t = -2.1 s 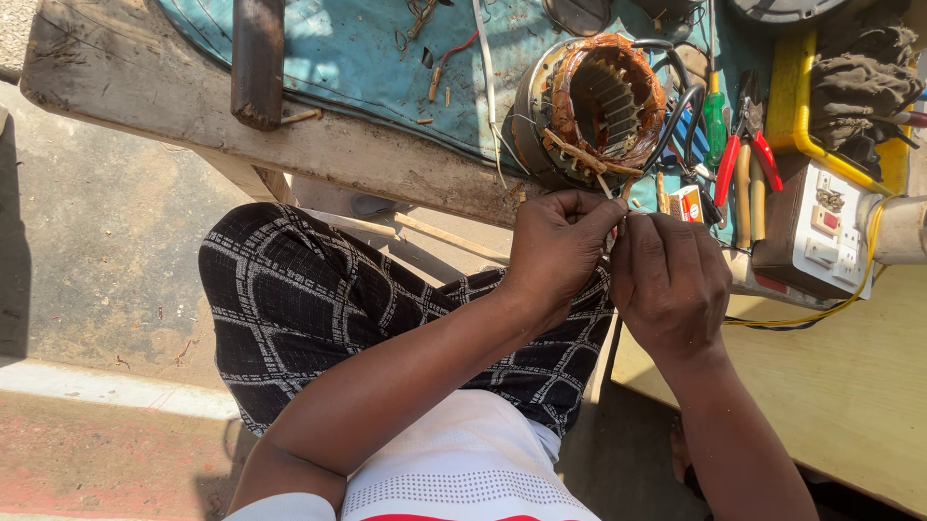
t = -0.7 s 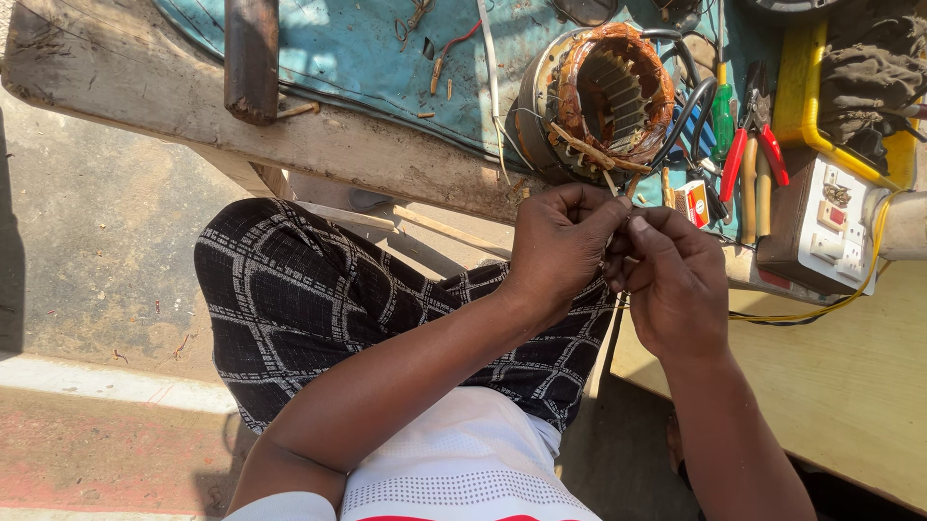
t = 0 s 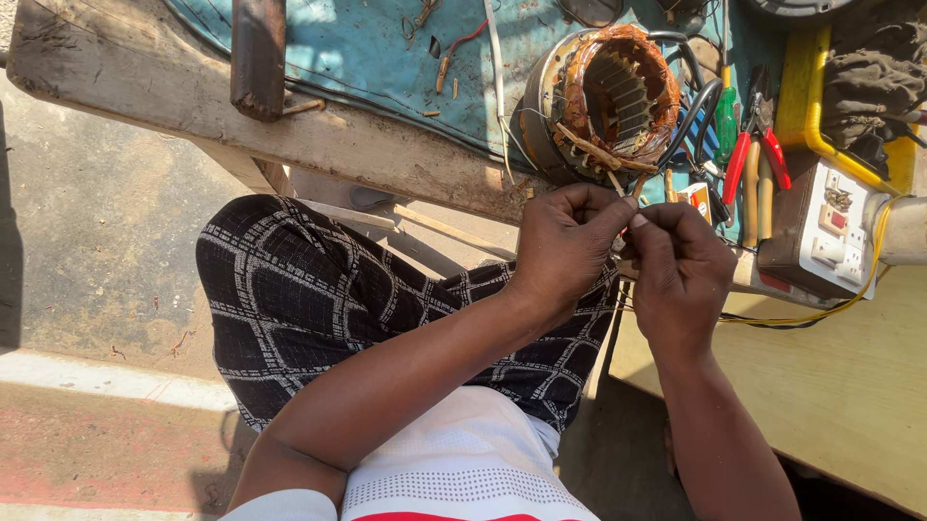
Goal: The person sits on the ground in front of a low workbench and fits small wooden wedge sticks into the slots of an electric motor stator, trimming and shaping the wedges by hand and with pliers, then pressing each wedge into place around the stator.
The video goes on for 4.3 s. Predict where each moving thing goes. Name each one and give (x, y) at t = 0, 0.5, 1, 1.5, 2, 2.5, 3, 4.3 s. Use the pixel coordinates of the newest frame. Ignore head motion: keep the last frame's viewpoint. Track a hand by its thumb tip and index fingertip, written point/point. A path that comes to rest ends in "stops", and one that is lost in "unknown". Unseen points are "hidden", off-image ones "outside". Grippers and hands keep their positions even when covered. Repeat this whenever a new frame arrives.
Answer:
yellow-handled combination pliers: (758, 156) (758, 156) (758, 156) (758, 156) (757, 144) (808, 158) (873, 177) (706, 282)
thin tan stick-like sleeve: (639, 185) (635, 186) (631, 188) (616, 184) (611, 181) (612, 176) (614, 179) (624, 185)
left hand: (631, 202)/(631, 218) (628, 202)/(626, 219) (624, 202)/(623, 214) (607, 197)/(602, 210) (600, 182)/(588, 203) (606, 186)/(594, 205) (608, 188)/(596, 209) (619, 199)/(613, 214)
right hand: (644, 217)/(637, 219) (637, 227)/(649, 220) (632, 217)/(639, 214) (762, 189)/(779, 184) (730, 152)/(755, 150) (833, 161)/(816, 183) (924, 164)/(868, 188) (737, 334)/(734, 324)

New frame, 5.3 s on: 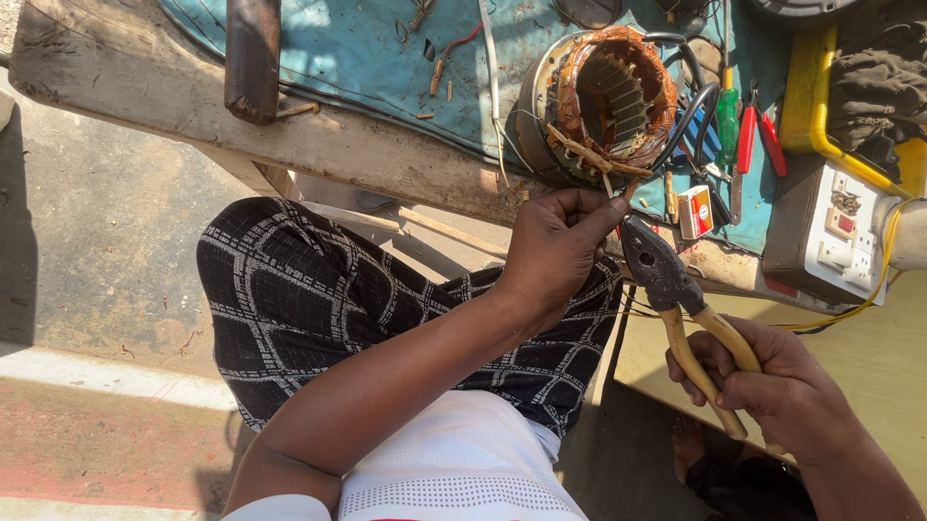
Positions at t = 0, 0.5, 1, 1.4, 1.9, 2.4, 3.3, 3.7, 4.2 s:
yellow-handled combination pliers: (684, 307) (711, 315) (701, 291) (697, 299) (689, 314) (769, 222) (763, 167) stops
left hand: (622, 206)/(623, 218) (624, 203)/(621, 217) (626, 202)/(625, 215) (627, 202)/(626, 215) (625, 206)/(624, 218) (601, 191)/(602, 211) (597, 215)/(584, 198) (586, 196)/(585, 199) (572, 192)/(574, 192)
right hand: (731, 400)/(694, 353) (733, 371)/(736, 357) (741, 354)/(739, 348) (727, 359)/(732, 345) (710, 369)/(698, 335) (755, 282)/(765, 274) (594, 199)/(595, 179) (609, 201)/(601, 183) (596, 199)/(602, 188)

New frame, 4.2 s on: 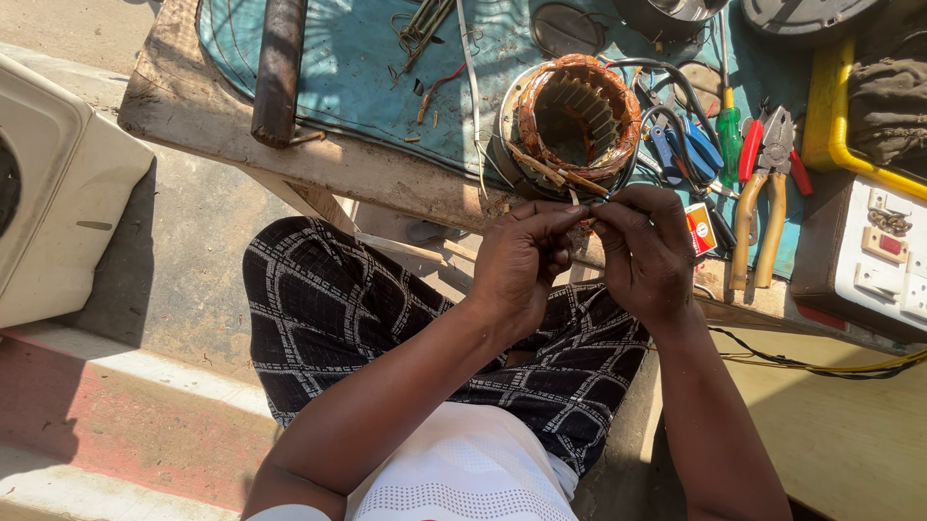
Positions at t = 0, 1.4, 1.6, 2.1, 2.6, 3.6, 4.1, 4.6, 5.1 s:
thin tan stick-like sleeve: hidden (584, 214) (585, 219) (579, 214) (583, 212) (575, 210) (579, 207) (592, 194) hidden
black power cable: (662, 111) (662, 111) (663, 123) (682, 141) (685, 133) (685, 131) (662, 133) (651, 120) (643, 124)
left hand: (571, 211)/(574, 211) (567, 216)/(573, 216) (566, 208)/(579, 212) (555, 188)/(563, 193) (594, 227)/(592, 207) (589, 212)/(599, 222) (592, 209)/(604, 220) (570, 227)/(570, 196) (585, 218)/(598, 189)
right hand: (596, 217)/(600, 206) (601, 228)/(604, 218) (612, 215)/(618, 211) (611, 219)/(646, 186) (617, 215)/(654, 194) (624, 212)/(665, 196) (596, 210)/(602, 207) (609, 201)/(613, 198) (629, 198)/(618, 194)

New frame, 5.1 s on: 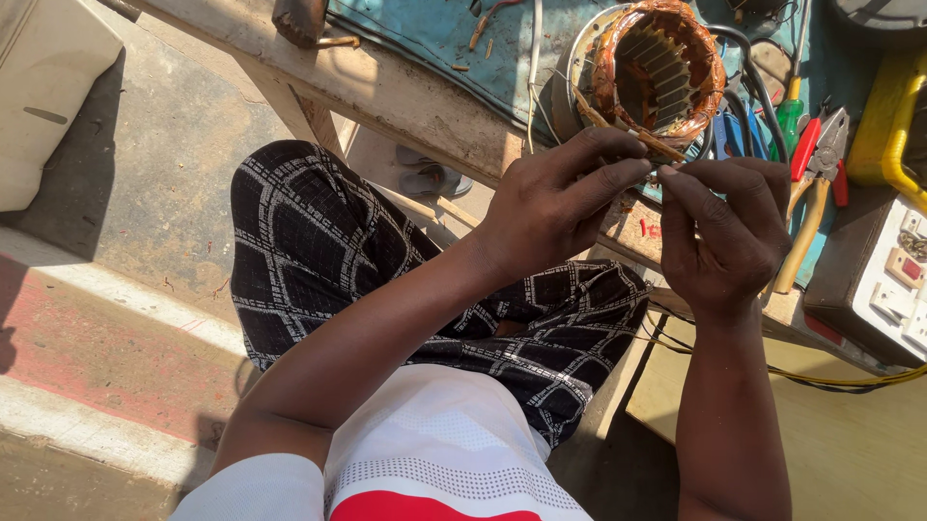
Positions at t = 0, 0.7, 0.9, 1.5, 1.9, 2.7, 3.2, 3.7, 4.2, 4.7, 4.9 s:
left hand: (623, 194)/(651, 163) (641, 195)/(660, 170) (638, 190)/(649, 172) (636, 187)/(638, 164) (620, 193)/(628, 168) (609, 199)/(632, 166) (611, 201)/(629, 171) (614, 199)/(626, 161) (622, 197)/(628, 170) stops
right hand: (671, 180)/(666, 173) (678, 182)/(673, 173) (680, 180)/(675, 177) (685, 183)/(661, 176) (678, 191)/(653, 175) (674, 182)/(645, 164) (671, 179)/(648, 163) (676, 183)/(648, 161) (669, 182)/(648, 160) (702, 171)/(724, 144) (702, 173)/(724, 143)

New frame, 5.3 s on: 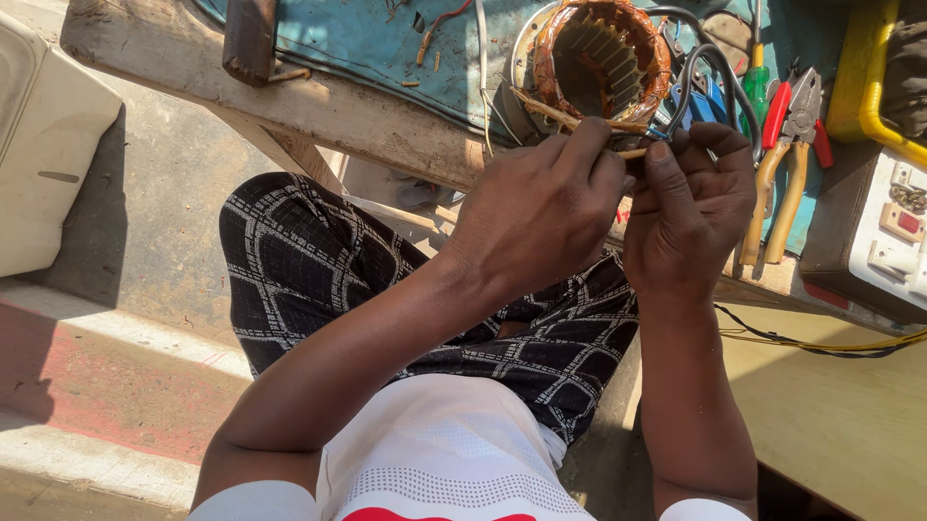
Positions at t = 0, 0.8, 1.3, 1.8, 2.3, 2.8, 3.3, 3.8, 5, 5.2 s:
thin tan stick-like sleeve: (632, 153) (623, 147) (617, 150) (606, 149) (627, 146) (628, 147) (631, 147) (627, 145) (612, 141) (613, 134)
black power cable: (710, 51) (788, 98) (814, 89) (797, 96) (758, 76) stops
left hand: (597, 192)/(594, 172) (746, 61)/(732, 64) (734, 54)/(737, 44) (760, 54)/(750, 32) (599, 177)/(600, 152) (586, 191)/(604, 150) (588, 189)/(604, 149) (586, 177)/(603, 143) (561, 152)/(551, 136) (564, 151)/(565, 120)
right hand: (664, 150)/(695, 126) (662, 135)/(704, 114) (653, 136)/(710, 113) (628, 145)/(708, 94) (645, 150)/(718, 101) (649, 147)/(720, 98) (652, 145)/(715, 101) (639, 147)/(719, 95) (627, 145)/(703, 103) (623, 139)/(693, 103)

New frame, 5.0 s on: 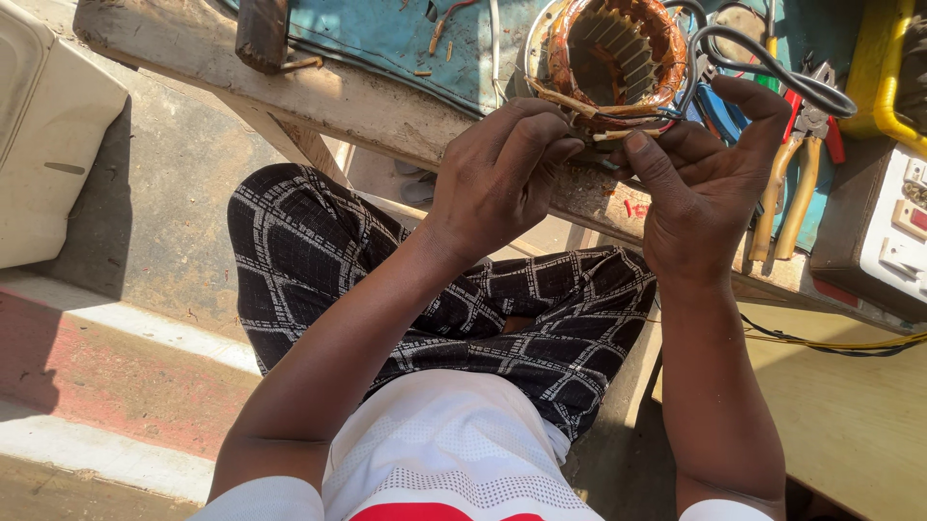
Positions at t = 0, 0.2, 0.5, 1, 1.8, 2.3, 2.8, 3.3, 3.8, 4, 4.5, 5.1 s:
left hand: (571, 145)/(562, 128) (574, 144)/(577, 112) (597, 141)/(619, 88) (601, 144)/(617, 104) (524, 124)/(566, 91) (575, 142)/(605, 93) (585, 155)/(607, 110) (576, 156)/(610, 100) (580, 139)/(608, 97) (580, 126)/(610, 82) (586, 134)/(612, 90) (593, 137)/(621, 91)
right hand: (638, 139)/(715, 97) (634, 133)/(705, 97) (634, 129)/(692, 101) (628, 144)/(653, 107) (623, 134)/(630, 116) (623, 135)/(629, 119) (625, 138)/(647, 104) (641, 142)/(667, 103) (620, 129)/(640, 104) (637, 118)/(646, 102) (632, 127)/(645, 127) (640, 124)/(660, 124)

